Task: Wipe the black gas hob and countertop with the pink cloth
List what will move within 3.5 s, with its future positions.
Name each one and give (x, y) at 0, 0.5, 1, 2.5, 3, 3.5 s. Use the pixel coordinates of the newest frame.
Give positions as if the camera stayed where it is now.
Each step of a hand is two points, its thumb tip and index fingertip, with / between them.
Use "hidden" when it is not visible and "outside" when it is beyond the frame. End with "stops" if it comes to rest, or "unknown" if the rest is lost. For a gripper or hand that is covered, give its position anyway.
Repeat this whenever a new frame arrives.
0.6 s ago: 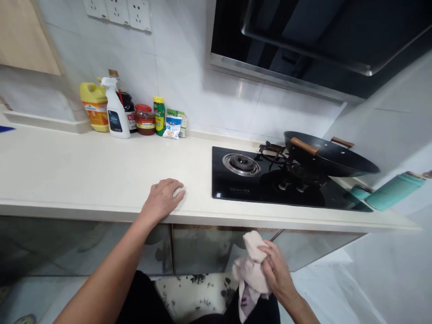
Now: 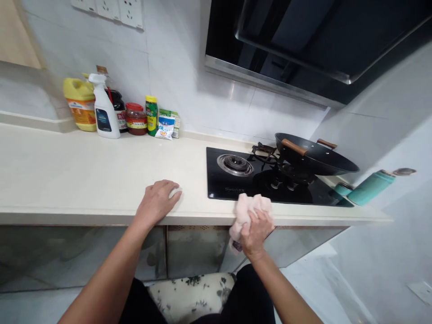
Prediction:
pink cloth: (248, 216) (179, 213) (179, 219) hidden (268, 218) (129, 223)
left hand: (179, 192)/(179, 189) (167, 189)/(168, 183) (193, 227)/(196, 207) unknown
right hand: (245, 225)/(245, 213) (159, 229)/(154, 217) (222, 216)/(216, 205) (350, 215)/(338, 207) unknown

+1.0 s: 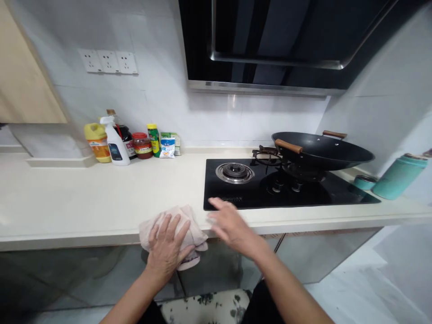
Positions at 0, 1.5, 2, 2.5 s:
pink cloth: (174, 233) hidden (268, 224) (135, 240)
right hand: (214, 227)/(207, 216) (374, 212)/(359, 204) unknown

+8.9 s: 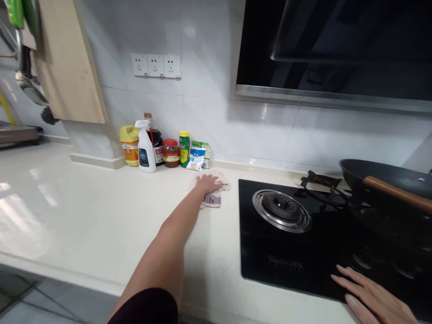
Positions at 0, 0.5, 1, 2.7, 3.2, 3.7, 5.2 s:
pink cloth: (211, 190) (125, 204) (129, 218) (90, 288) outside (136, 300) outside
left hand: (222, 184)/(218, 178) (143, 190)/(136, 186) (152, 201)/(144, 197) (104, 283)/(93, 266) outside/(229, 318) (143, 299)/(143, 285) outside/(304, 315)

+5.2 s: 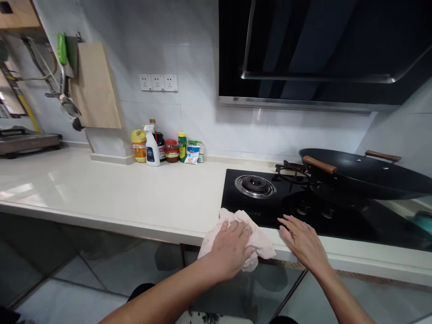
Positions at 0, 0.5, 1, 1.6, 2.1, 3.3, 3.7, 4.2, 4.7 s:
pink cloth: (238, 238) (256, 240) (221, 201) (221, 224) (225, 190) hidden (276, 193) (217, 201) (268, 223)
left hand: (255, 249)/(253, 232) (272, 228)/(268, 220) (229, 188)/(228, 186) (225, 187)/(227, 189) (211, 182)/(214, 183) (209, 185)/(210, 188) stops
right hand: (283, 229)/(279, 221) (284, 229)/(279, 221) (283, 229)/(278, 220) (215, 223)/(218, 205) (218, 187)/(220, 181) unknown

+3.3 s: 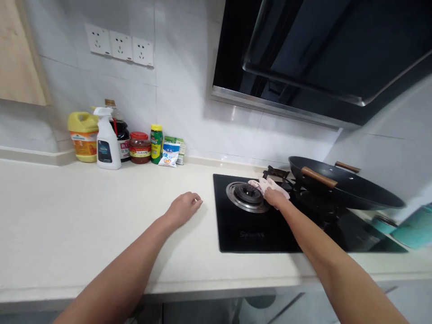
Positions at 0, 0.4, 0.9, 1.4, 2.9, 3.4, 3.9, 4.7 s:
pink cloth: hidden (274, 206) (214, 225) (276, 248) (297, 207) (281, 200) (240, 180) (235, 226)
left hand: (200, 202)/(200, 204) (201, 203)/(202, 205) (201, 202)/(200, 205) (203, 205)/(201, 207) (204, 206)/(202, 210) (210, 211)/(209, 214) (209, 213)/(210, 214) (198, 203)/(197, 205)

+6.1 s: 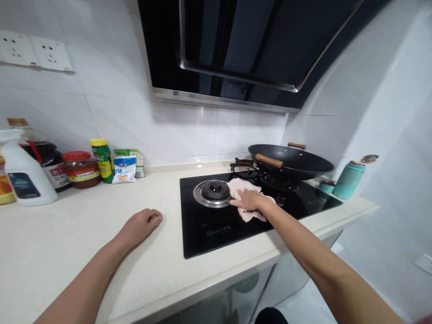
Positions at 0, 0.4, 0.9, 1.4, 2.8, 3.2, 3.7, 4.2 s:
pink cloth: (247, 198) (258, 226) (293, 221) (296, 219) (316, 224) (297, 205) (276, 191) (262, 195)
right hand: (231, 205)/(236, 192) (254, 229)/(250, 225) (284, 215)/(286, 214) (278, 210)/(274, 205) (295, 200)/(300, 197) (279, 192)/(281, 194) (245, 185)/(248, 186) (236, 199)/(236, 198)

